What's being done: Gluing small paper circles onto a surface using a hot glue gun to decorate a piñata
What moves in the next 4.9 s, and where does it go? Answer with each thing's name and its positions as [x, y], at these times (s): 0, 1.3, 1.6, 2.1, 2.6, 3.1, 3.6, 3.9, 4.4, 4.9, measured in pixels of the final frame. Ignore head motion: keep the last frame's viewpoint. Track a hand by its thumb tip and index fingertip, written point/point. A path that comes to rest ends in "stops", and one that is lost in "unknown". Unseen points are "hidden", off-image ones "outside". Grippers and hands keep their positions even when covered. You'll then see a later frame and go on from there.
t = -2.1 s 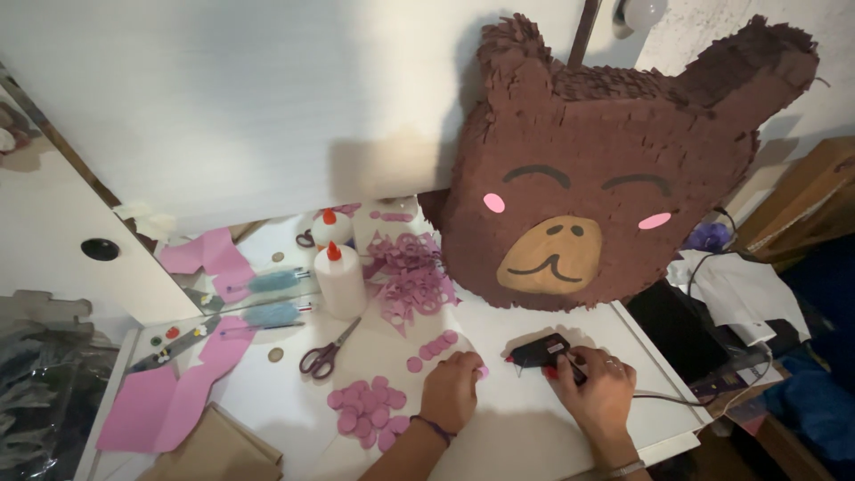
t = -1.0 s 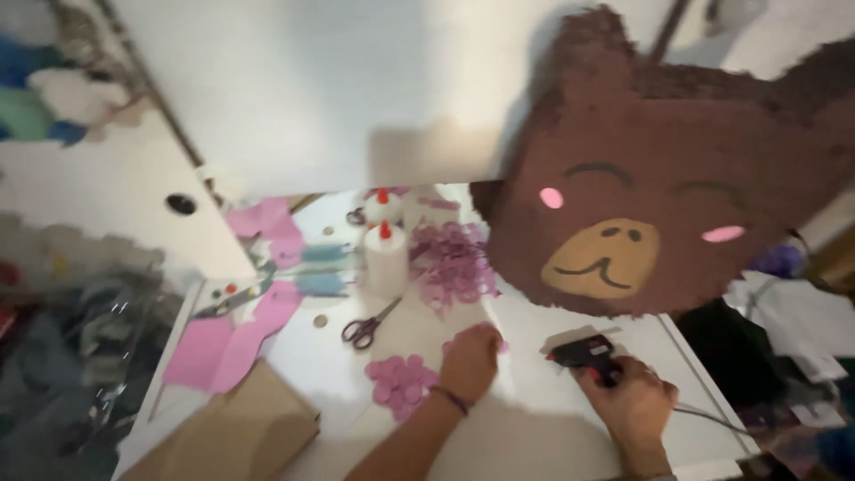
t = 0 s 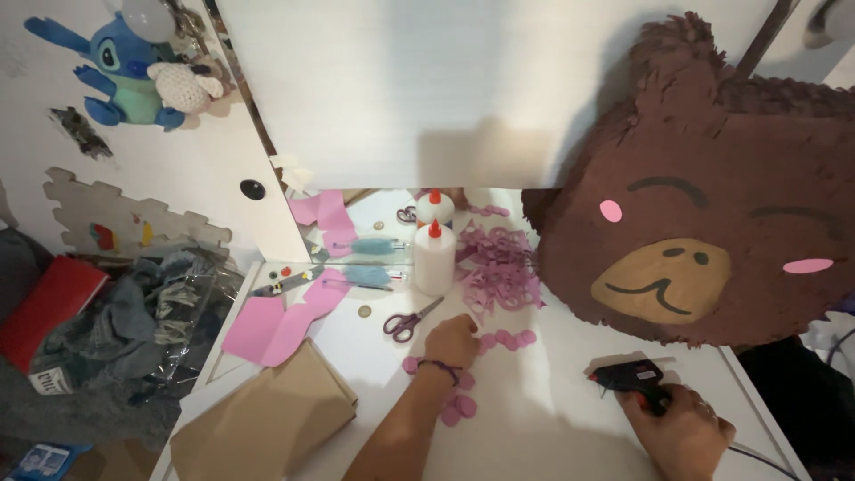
small stack of pink paper circles: hidden [449, 357] [469, 344] [477, 343] [451, 322] [470, 335] [456, 319] [463, 320] [477, 332] [445, 312]
left hand: [476, 339]/[473, 330] [446, 350]/[449, 352] [465, 334]/[469, 337] [481, 341]/[484, 338] [451, 314]/[454, 311] [464, 328]/[469, 324] [457, 317]/[458, 316] [457, 324]/[464, 313] [470, 335]/[481, 328] [447, 310]/[447, 305]
right hand: [632, 393]/[666, 398] [470, 374]/[465, 379] [471, 350]/[471, 340] [475, 341]/[483, 340] [463, 376]/[455, 372] [475, 337]/[478, 335] [462, 392]/[465, 362] [470, 400]/[468, 384] [489, 340]/[486, 335] [458, 391]/[461, 388]

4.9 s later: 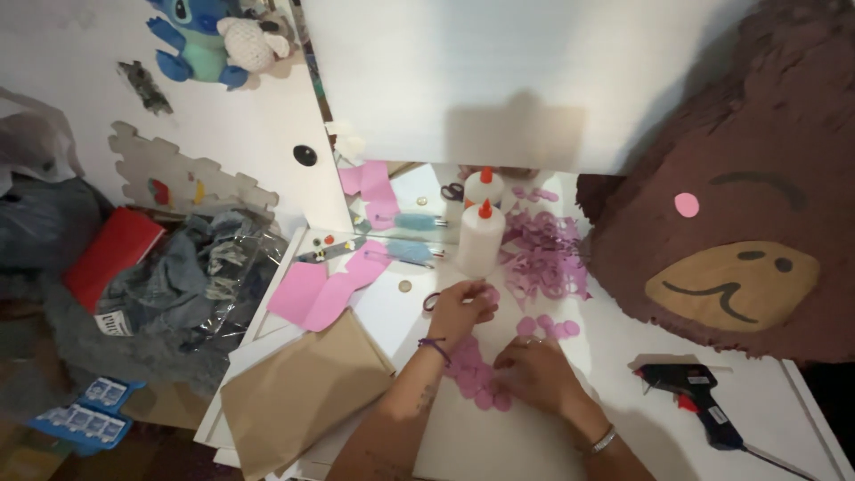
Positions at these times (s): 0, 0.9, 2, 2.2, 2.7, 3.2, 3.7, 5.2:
small stack of pink paper circles: [490, 295] [521, 326] [481, 330] stops
small stack of pink paper circles: hidden hidden hidden hidden hidden hidden [516, 316] [490, 291]
left hand: [491, 293]/[491, 288] [518, 325]/[521, 321] [449, 296]/[452, 296] [426, 292]/[433, 289] [464, 281]/[460, 281] [493, 302]/[491, 314] [520, 315]/[525, 299] [491, 286]/[492, 284]
right hand: [497, 375]/[498, 373] [517, 322]/[521, 329] [506, 342]/[504, 340] [507, 342]/[506, 341] [477, 355]/[480, 354] [491, 340]/[494, 341] [521, 324]/[526, 308] [486, 382]/[488, 383]

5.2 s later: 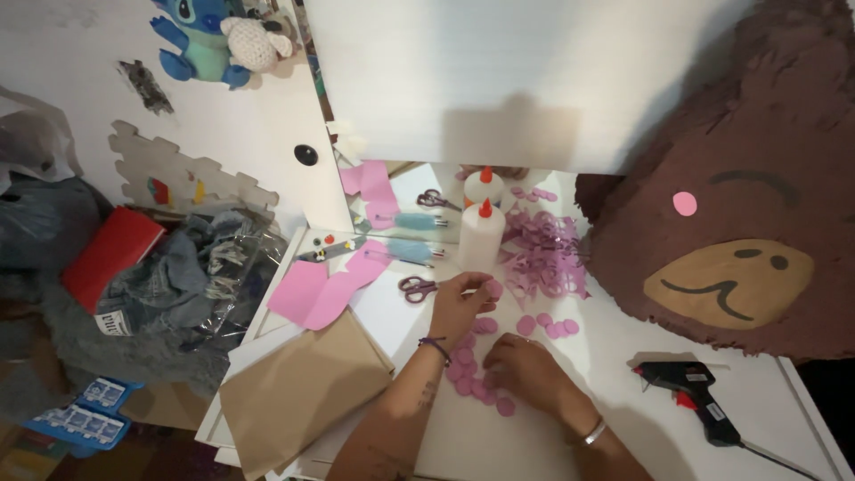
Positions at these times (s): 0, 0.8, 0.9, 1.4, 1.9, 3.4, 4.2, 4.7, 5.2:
small stack of pink paper circles: [492, 289] [512, 306] [515, 311] [522, 319] [519, 320] [523, 325] [516, 337] [513, 373] [512, 373]
left hand: [493, 283]/[493, 281] [510, 305]/[508, 301] [516, 309]/[515, 304] [522, 317]/[526, 307] [519, 320]/[522, 302] [525, 330]/[527, 314] [509, 333]/[509, 308] [441, 324]/[441, 322] [428, 340]/[425, 319]
right hand: [487, 379]/[489, 380] [527, 333]/[525, 326] [534, 322]/[535, 318] [533, 321]/[533, 321] [527, 321]/[530, 315] [531, 324]/[531, 314] [518, 334]/[514, 337] [508, 371]/[515, 359] [508, 358]/[515, 353]

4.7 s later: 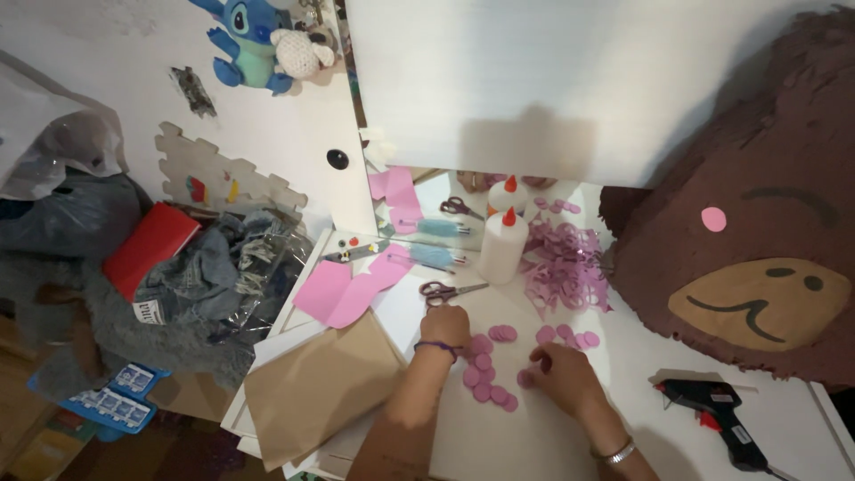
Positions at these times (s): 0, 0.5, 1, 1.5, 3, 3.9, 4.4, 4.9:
small stack of pink paper circles: hidden hidden hidden [504, 320] [537, 325] [495, 287] [504, 293] [505, 296]
left hand: [458, 328]/[458, 326] [444, 342]/[442, 323] [444, 331]/[447, 323] [509, 319]/[498, 319] [535, 326]/[535, 318] [494, 288]/[493, 273] [505, 291]/[504, 284] [506, 295]/[506, 286]
right hand: [523, 376]/[530, 365] [524, 364]/[531, 359] [528, 347]/[528, 349] [521, 341]/[522, 326] [552, 325]/[541, 325] [489, 367]/[478, 347] [487, 378]/[478, 351] [489, 375]/[486, 366]

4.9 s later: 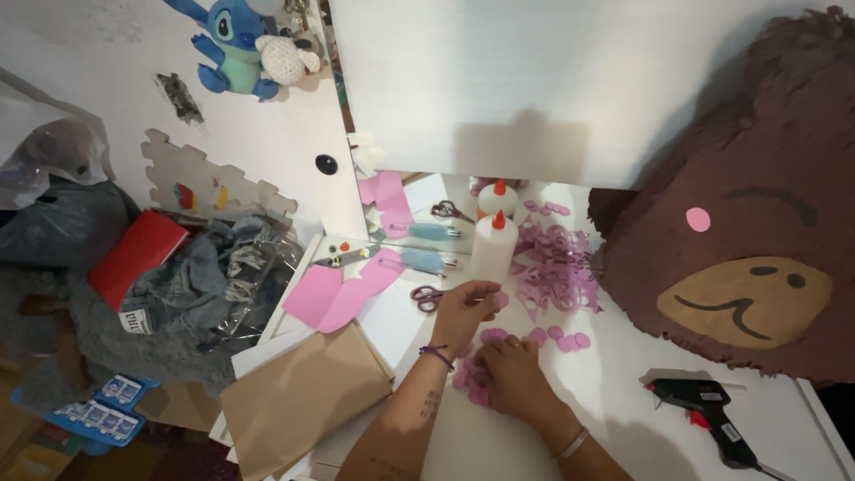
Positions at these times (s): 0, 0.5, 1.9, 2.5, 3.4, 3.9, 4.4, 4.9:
small stack of pink paper circles: [500, 299] [494, 299] [483, 287] [494, 294] [521, 323] [532, 328] [500, 301] [501, 300]
left hand: [501, 298]/[500, 289] [496, 298]/[500, 288] [479, 285]/[474, 274] [487, 293]/[494, 282] [519, 324]/[520, 320] [525, 328]/[525, 321] [493, 300]/[493, 290] [497, 298]/[494, 292]
right hand: [485, 378]/[482, 369] [479, 379]/[474, 369] [494, 403]/[489, 396] [489, 393]/[496, 402] [534, 334]/[529, 321] [538, 330]/[549, 318] [496, 396]/[496, 375] [490, 419]/[494, 408]

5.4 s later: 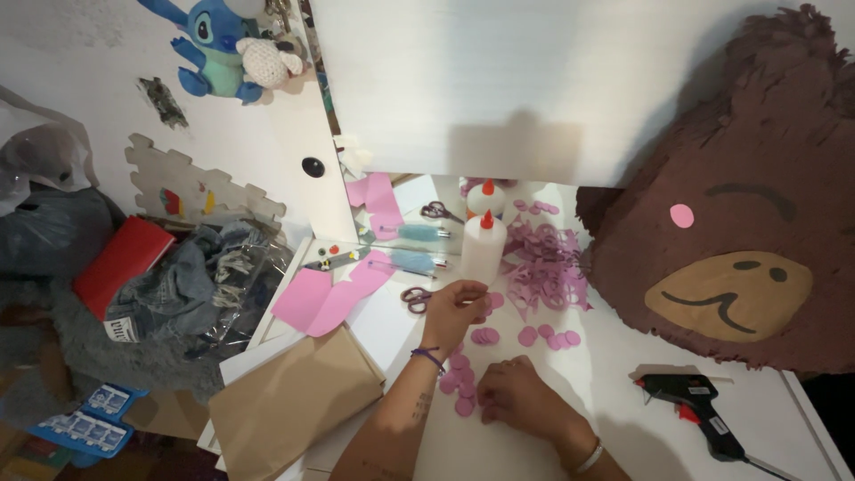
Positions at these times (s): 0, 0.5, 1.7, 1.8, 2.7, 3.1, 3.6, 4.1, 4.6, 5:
small stack of pink paper circles: [494, 301] [509, 320] [490, 301] [483, 302] [483, 317] [483, 317] [483, 317] [483, 317] hidden hidden
left hand: [488, 298]/[487, 291] [507, 316]/[509, 310] [485, 299]/[485, 292] [476, 301]/[478, 293] [468, 292]/[478, 287] [430, 357]/[443, 354] [443, 339]/[443, 331] [437, 340]/[443, 334] [515, 323]/[514, 327] [516, 322]/[517, 322]
right hand: [486, 420]/[485, 406] [521, 336]/[522, 335] [538, 325]/[542, 318] [540, 323]/[544, 318] [530, 332]/[532, 325] [520, 339]/[516, 331] [516, 344]/[512, 337] [514, 344]/[513, 337] [514, 337]/[517, 329] [520, 331]/[523, 324]

